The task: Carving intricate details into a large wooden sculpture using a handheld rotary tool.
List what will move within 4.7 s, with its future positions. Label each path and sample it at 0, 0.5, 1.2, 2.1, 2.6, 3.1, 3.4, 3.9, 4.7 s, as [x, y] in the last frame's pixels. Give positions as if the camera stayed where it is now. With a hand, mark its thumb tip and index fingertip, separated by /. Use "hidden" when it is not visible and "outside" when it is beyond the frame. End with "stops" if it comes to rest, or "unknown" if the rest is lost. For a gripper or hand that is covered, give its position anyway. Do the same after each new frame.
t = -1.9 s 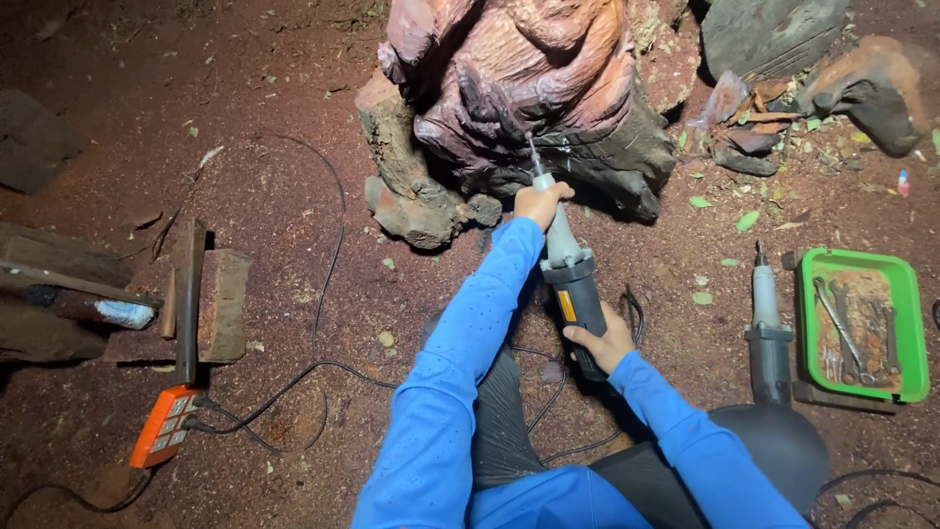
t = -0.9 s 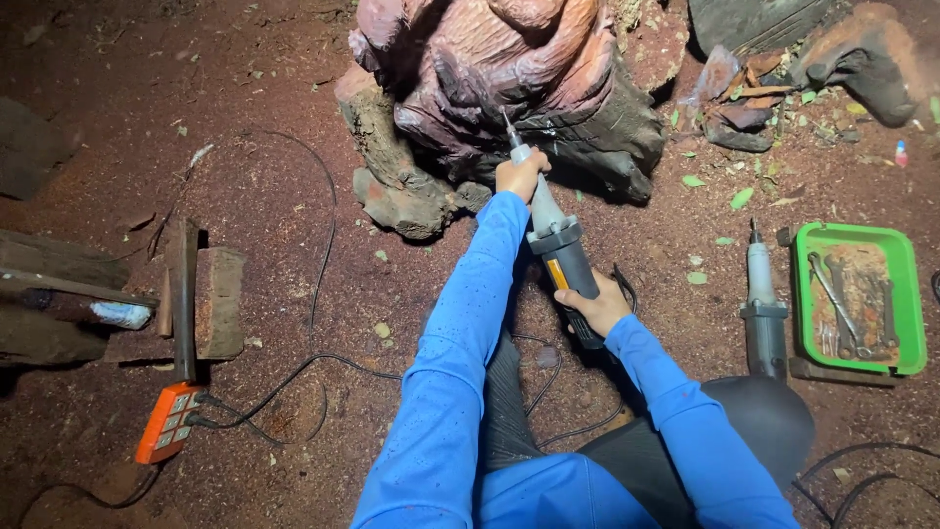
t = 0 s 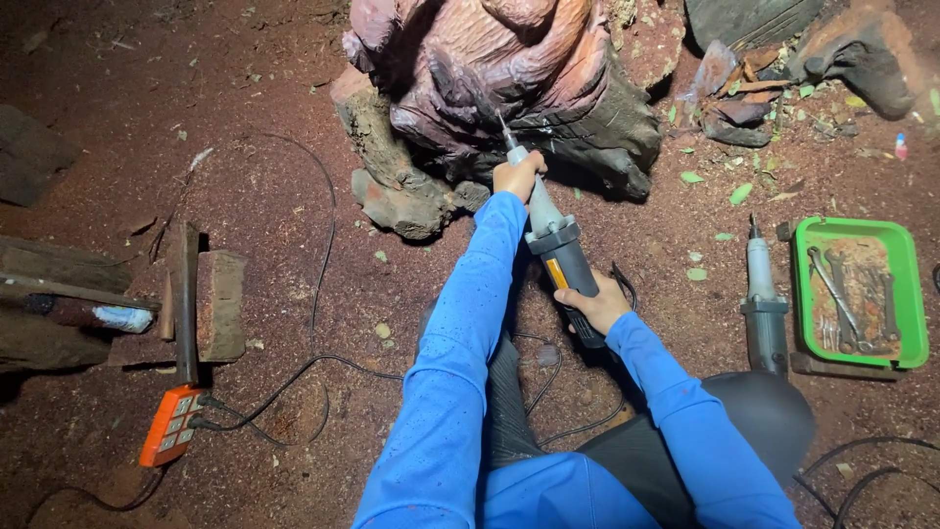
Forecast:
gray and black rotary die grinder with orange label: [554, 238] [553, 238] [552, 238] [559, 244] [555, 236] [556, 237] [557, 238] [587, 215] [591, 215]
left hand: [545, 169]/[540, 171] [543, 170]/[538, 173] [541, 171]/[530, 172] [550, 177]/[538, 178] [544, 157]/[534, 159] [545, 162]/[538, 153] [543, 167]/[542, 169] [565, 151]/[550, 149] [561, 156]/[555, 139]
right hand: [553, 294]/[567, 290] [552, 294]/[567, 291] [551, 295]/[566, 293] [557, 298]/[572, 295] [561, 287]/[576, 279] [562, 285]/[576, 281] [562, 282]/[576, 279] [606, 266]/[623, 251] [610, 270]/[626, 251]

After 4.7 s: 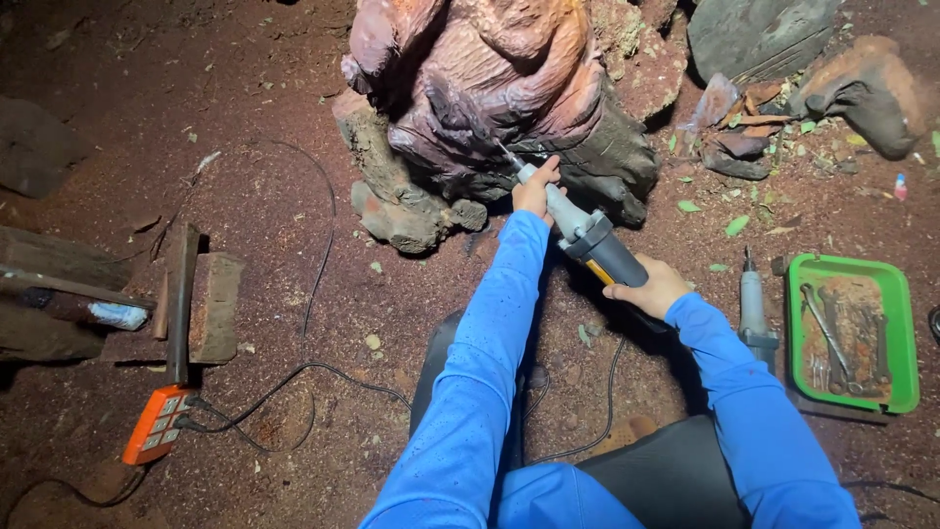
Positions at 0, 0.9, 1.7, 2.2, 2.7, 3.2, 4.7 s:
gray and black rotary die grinder with orange label: [586, 237] [586, 235] [587, 236] [595, 261] [518, 264] [489, 263] [497, 264]
left hand: [560, 177]/[554, 159] [558, 174]/[554, 159] [562, 175]/[555, 162] [578, 195]/[565, 202] [519, 184]/[495, 183] [494, 188]/[483, 181] [502, 190]/[495, 186]
right hand: [602, 292]/[620, 274] [602, 288]/[620, 270] [601, 289]/[618, 271] [600, 308]/[619, 293] [515, 323]/[530, 314] [479, 318]/[490, 313] [487, 319]/[493, 314]

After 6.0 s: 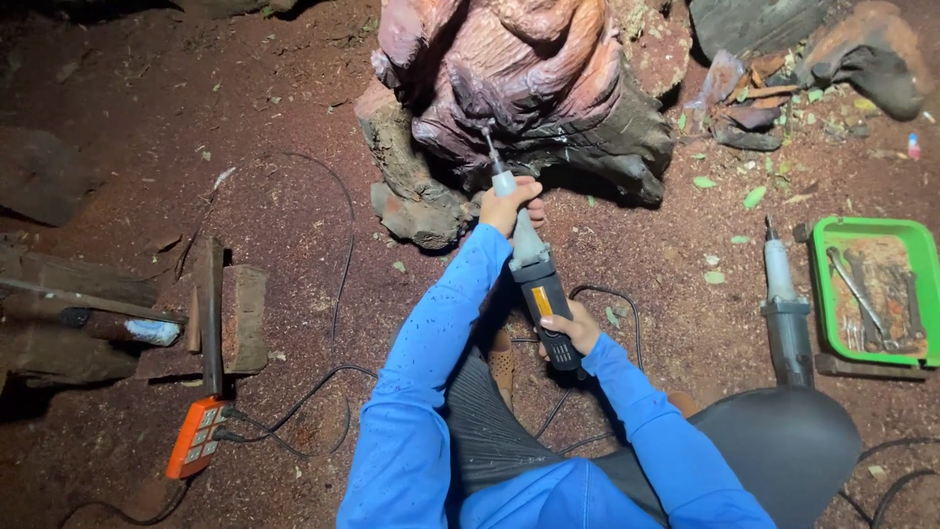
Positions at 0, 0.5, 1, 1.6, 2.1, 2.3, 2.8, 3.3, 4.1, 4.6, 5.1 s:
gray and black rotary die grinder with orange label: [530, 264] [504, 239] [511, 248] [531, 263] [528, 259] [525, 255] [521, 253] [521, 254] [517, 254] [527, 249] [526, 249]
left hand: [541, 189]/[535, 186] [493, 161]/[479, 165] [520, 170]/[515, 171] [554, 196]/[544, 196] [533, 188]/[516, 175] [526, 185]/[490, 163] [522, 183]/[492, 165] [523, 185]/[493, 165] [512, 187]/[491, 172] [530, 180]/[493, 161] [529, 182]/[497, 160]
right hand: [535, 318]/[535, 318] [606, 462]/[581, 455] [565, 308]/[595, 256] [528, 350]/[533, 302] [528, 309]/[531, 294] [525, 303]/[526, 298] [519, 302]/[526, 304] [521, 301]/[526, 304] [517, 302]/[524, 299] [525, 299]/[529, 301] [524, 297]/[529, 300]

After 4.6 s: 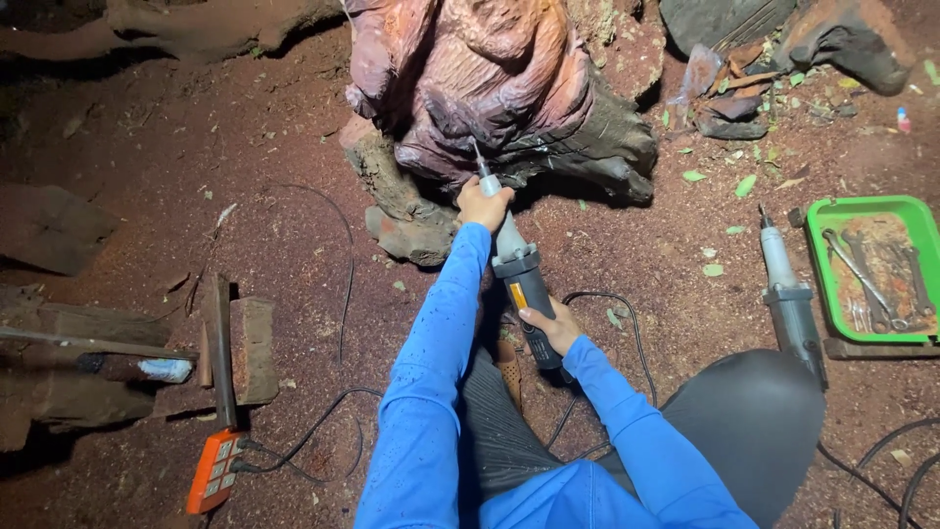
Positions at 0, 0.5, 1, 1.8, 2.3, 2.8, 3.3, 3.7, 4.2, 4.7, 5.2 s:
left hand: [513, 194]/[477, 178] [513, 195]/[482, 177] [509, 197]/[498, 186] [513, 187]/[502, 181] [515, 180]/[482, 169] [513, 188]/[487, 176] [508, 193]/[488, 183] [510, 189]/[477, 177] [508, 191]/[493, 180] [511, 186]/[475, 176] [505, 191]/[484, 180]

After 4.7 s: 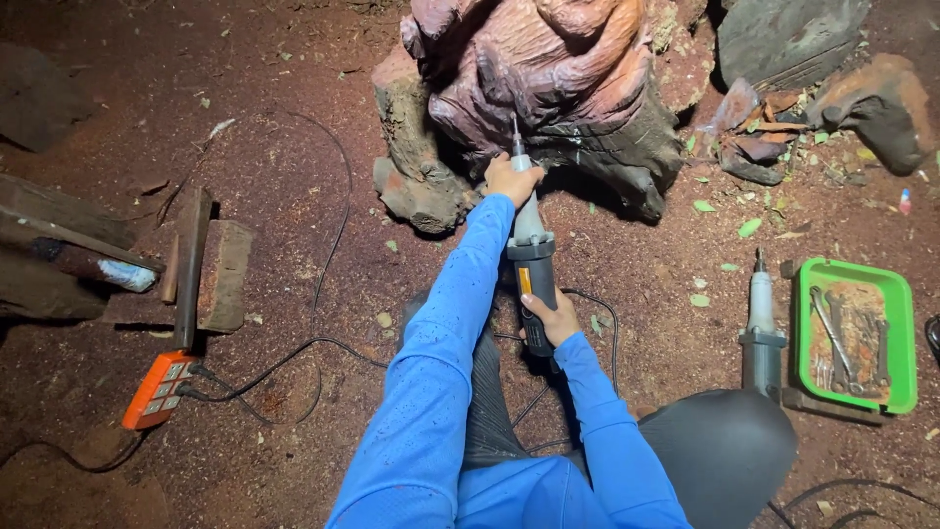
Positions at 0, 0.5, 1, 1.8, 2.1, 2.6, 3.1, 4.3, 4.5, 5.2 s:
left hand: [543, 175]/[506, 155] [533, 178]/[513, 161] [527, 184]/[512, 174] [532, 182]/[510, 170] [529, 184]/[513, 174] [524, 186]/[512, 177] [523, 181]/[518, 175] [532, 179]/[523, 175] [535, 180]/[527, 175] [537, 186]/[526, 178]

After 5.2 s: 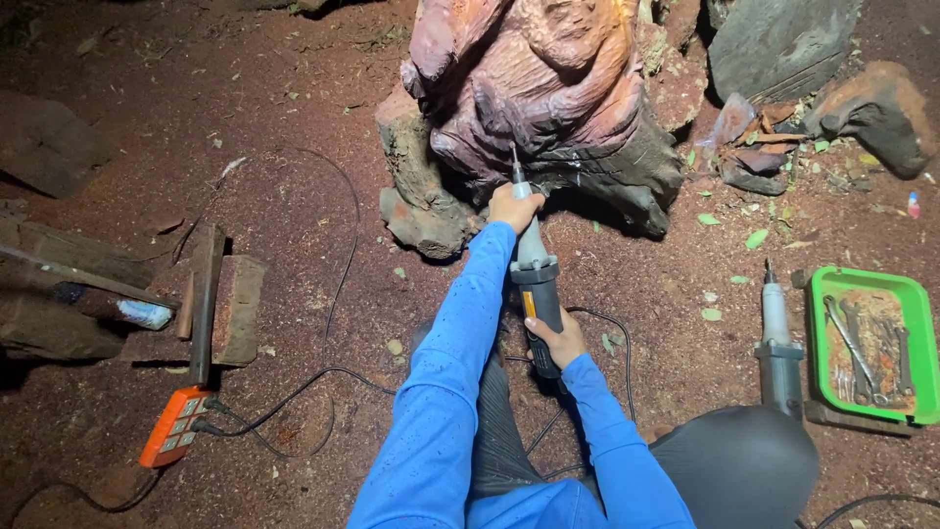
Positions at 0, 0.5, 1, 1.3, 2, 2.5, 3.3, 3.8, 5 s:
gray and black rotary die grinder with orange label: [533, 270] [532, 271] [530, 270] [529, 271] [532, 269] [539, 312] [506, 253] [503, 243] [503, 267]
left hand: [542, 205]/[530, 197] [542, 204]/[528, 196] [535, 205]/[525, 200] [535, 205]/[523, 198] [537, 200]/[528, 196] [572, 248]/[558, 239] [516, 174]/[508, 165] [514, 168]/[506, 157] [508, 183]/[500, 186]
right hand: [522, 319]/[531, 312] [522, 319]/[531, 313] [521, 319]/[531, 308] [519, 320]/[531, 311] [521, 316]/[533, 306] [522, 364]/[515, 341] [519, 332]/[536, 272] [515, 322]/[534, 264] [545, 352]/[532, 290]

